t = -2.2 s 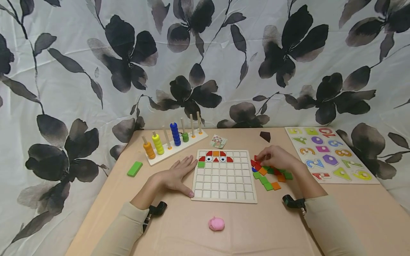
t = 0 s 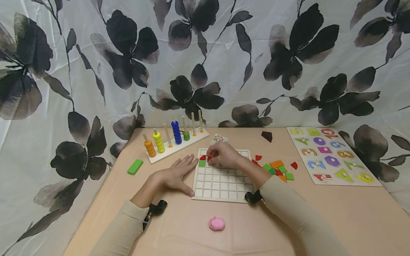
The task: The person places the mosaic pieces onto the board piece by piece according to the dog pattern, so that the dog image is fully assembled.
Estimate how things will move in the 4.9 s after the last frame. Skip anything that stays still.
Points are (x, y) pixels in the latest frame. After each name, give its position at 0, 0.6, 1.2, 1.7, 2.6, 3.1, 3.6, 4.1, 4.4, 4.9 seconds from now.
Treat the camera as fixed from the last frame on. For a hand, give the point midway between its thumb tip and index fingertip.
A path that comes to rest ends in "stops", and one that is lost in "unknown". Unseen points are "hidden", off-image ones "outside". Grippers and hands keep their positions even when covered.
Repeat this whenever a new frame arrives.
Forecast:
red quarter-circle tile: (258, 158) (258, 158) (258, 158) (258, 158) (250, 150) (227, 155) (223, 164) stops
right hand: (207, 161) (206, 166) (233, 153) (257, 155) (249, 150) (226, 156) (220, 164) (220, 165) (232, 160) (280, 163)

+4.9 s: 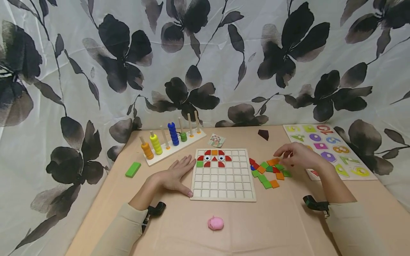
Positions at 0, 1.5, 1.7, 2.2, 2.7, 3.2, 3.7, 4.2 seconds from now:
green square tile: (286, 174) (239, 153) (231, 161) (228, 164) stops
right hand: (276, 160) (239, 153) (230, 160) (226, 164) (229, 164) (275, 150) (289, 164) (282, 161)

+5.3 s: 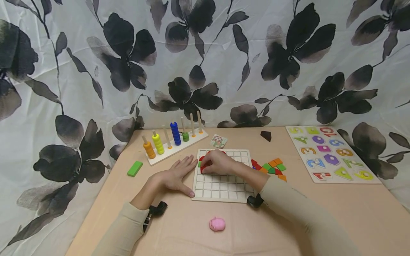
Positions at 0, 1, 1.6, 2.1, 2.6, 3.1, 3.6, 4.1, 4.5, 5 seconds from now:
red quarter-circle tile: (254, 163) (254, 163) (254, 163) (254, 162) (255, 155) (227, 152) (209, 169) stops
right hand: (200, 171) (199, 171) (246, 153) (252, 163) (253, 157) (226, 152) (206, 171) (206, 172) (210, 168) (252, 154)

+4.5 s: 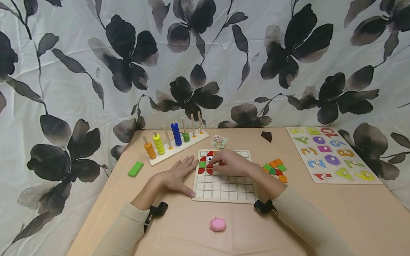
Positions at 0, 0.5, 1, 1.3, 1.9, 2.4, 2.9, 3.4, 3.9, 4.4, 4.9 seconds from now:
orange square tile: (279, 162) (278, 162) (278, 161) (279, 162) (261, 151) (221, 162) (217, 170) stops
right hand: (210, 168) (252, 154) (276, 161) (277, 162) (259, 150) (220, 161) (214, 170) (214, 171) (239, 156) (260, 162) (257, 168)

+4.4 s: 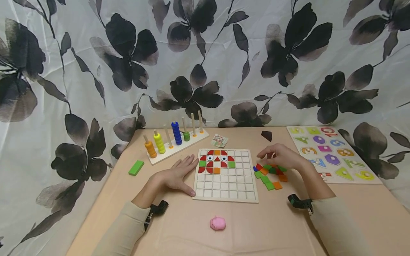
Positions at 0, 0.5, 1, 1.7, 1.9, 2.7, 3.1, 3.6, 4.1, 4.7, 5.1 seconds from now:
red quarter-circle tile: (259, 166) (259, 166) (260, 167) (263, 166) (262, 159) (225, 165) (223, 169) stops
right hand: (260, 161) (257, 167) (259, 169) (262, 168) (259, 163) (224, 166) (222, 170) (222, 171) (248, 153) (277, 170) (277, 169)

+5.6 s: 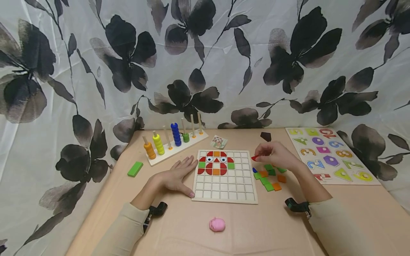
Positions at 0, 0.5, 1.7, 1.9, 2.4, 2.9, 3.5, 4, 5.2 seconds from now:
red quarter-circle tile: (254, 158) (232, 168) (231, 172) (231, 173) (231, 173) (231, 173) (231, 173) (231, 173) hidden
green square tile: (282, 169) (282, 169) (282, 169) (282, 169) (282, 169) (282, 169) (282, 169) (273, 163) (215, 180)
right hand: (255, 159) (231, 169) (230, 175) (230, 176) (238, 163) (276, 165) (280, 170) (273, 162) (212, 179)

